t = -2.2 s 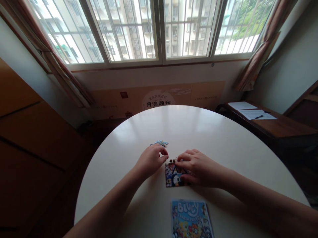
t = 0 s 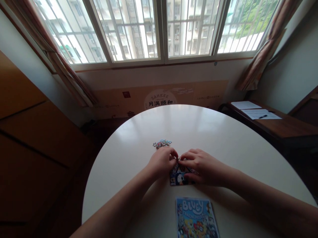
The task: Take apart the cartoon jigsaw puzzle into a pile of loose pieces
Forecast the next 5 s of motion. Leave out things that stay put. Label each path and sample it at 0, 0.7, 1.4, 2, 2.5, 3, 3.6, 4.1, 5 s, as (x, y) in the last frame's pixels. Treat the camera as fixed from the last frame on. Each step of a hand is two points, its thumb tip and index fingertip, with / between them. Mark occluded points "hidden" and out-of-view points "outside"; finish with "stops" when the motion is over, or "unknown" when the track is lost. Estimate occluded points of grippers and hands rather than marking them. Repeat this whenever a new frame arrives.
small jigsaw piece: (177, 160) (152, 141) hidden hidden hidden hidden hidden hidden hidden
left hand: (174, 160)/(178, 160) (151, 141)/(151, 141) (151, 146)/(153, 147) (152, 147)/(153, 147) (163, 149)/(164, 149) (175, 160)/(175, 161) (174, 161)/(175, 162) (173, 161)/(173, 161) (173, 160)/(175, 157)
right hand: (186, 176)/(180, 168) (186, 177)/(178, 167) (186, 177)/(178, 167) (186, 176)/(178, 167) (186, 175)/(177, 165) (189, 167)/(183, 163) (185, 172)/(176, 166) stops

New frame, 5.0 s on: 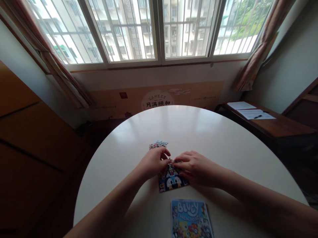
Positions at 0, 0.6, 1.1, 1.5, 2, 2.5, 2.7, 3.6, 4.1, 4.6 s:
small jigsaw piece: (170, 161) (169, 161) (153, 143) (150, 143) (148, 145) hidden hidden hidden hidden hidden
left hand: (168, 162)/(170, 159) (168, 161)/(171, 159) (153, 146)/(154, 144) (150, 145)/(150, 143) (149, 147)/(149, 145) (147, 145)/(149, 145) (149, 145)/(150, 145) (169, 163)/(170, 163) (169, 164)/(171, 163) (169, 163)/(173, 161)
right hand: (180, 173)/(172, 168) (181, 174)/(172, 168) (181, 174)/(172, 168) (181, 174)/(172, 169) (181, 174)/(172, 169) (181, 175)/(172, 168) (184, 175)/(173, 166) (183, 179)/(175, 172) stops

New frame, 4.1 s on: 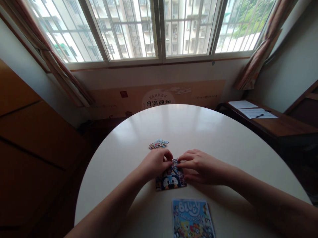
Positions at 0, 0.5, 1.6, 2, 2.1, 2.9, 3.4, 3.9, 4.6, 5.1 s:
small jigsaw piece: (172, 162) (172, 161) (173, 151) (174, 154) (174, 154) (149, 143) hidden hidden hidden hidden
small jigsaw piece: (175, 161) (175, 161) (177, 151) (178, 154) (179, 154) (182, 157) (183, 157) (181, 155) (155, 137) (149, 142)
left hand: (170, 163)/(172, 162) (170, 162)/(174, 161) (168, 153)/(171, 152) (173, 157)/(174, 156) (173, 157)/(174, 156) (149, 143)/(149, 144) (154, 149)/(151, 148) (175, 157)/(174, 157) (152, 139)/(152, 141) (147, 143)/(148, 144)
right hand: (184, 178)/(177, 172) (184, 178)/(177, 171) (185, 158)/(181, 155) (184, 158)/(181, 157) (183, 157)/(180, 157) (186, 155)/(183, 158) (186, 155)/(183, 158) (185, 155)/(182, 156) (186, 158)/(181, 158) (187, 159)/(181, 160)

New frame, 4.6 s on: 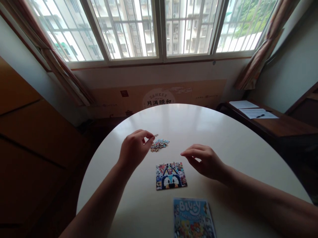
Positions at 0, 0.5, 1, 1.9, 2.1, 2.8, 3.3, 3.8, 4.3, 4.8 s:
cartoon jigsaw puzzle: (171, 176) (171, 176) (171, 176) (171, 176) (171, 176) (181, 168) stops
small jigsaw piece: (156, 136) (150, 141) hidden hidden hidden hidden hidden hidden hidden hidden
small jigsaw piece: hidden hidden hidden hidden hidden hidden (171, 160) (171, 159) (171, 159) (163, 149)
left hand: (153, 138)/(153, 140) (148, 141)/(149, 143) (151, 147)/(152, 148) (158, 170)/(157, 167) (159, 171)/(158, 169) (172, 163)/(170, 160) (170, 163)/(169, 162) (169, 163)/(169, 160) (167, 160)/(170, 159) (161, 151)/(161, 150)
right hand: (187, 157)/(181, 157) (187, 158)/(181, 158) (187, 158)/(181, 159) (191, 156)/(183, 158) (191, 159)/(182, 162) (186, 166)/(178, 169) (182, 170)/(175, 168) (183, 171)/(175, 169) stops

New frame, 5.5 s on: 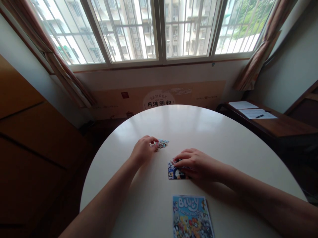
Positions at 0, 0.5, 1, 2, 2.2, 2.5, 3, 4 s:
left hand: (157, 144)/(158, 143) (158, 145)/(162, 144) (168, 155)/(171, 152) (170, 162)/(172, 161) (170, 162)/(172, 160) (170, 163)/(171, 160) (169, 162)/(172, 160) (170, 160)/(171, 160)

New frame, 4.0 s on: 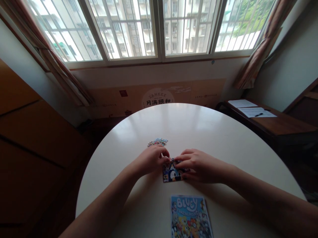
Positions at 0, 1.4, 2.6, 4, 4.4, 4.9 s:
small jigsaw piece: hidden hidden hidden (171, 159) (171, 159) (167, 154)
left hand: (169, 160)/(169, 160) (165, 157)/(165, 157) (147, 138)/(149, 135) (167, 160)/(169, 159) (167, 160)/(169, 159) (163, 154)/(165, 154)

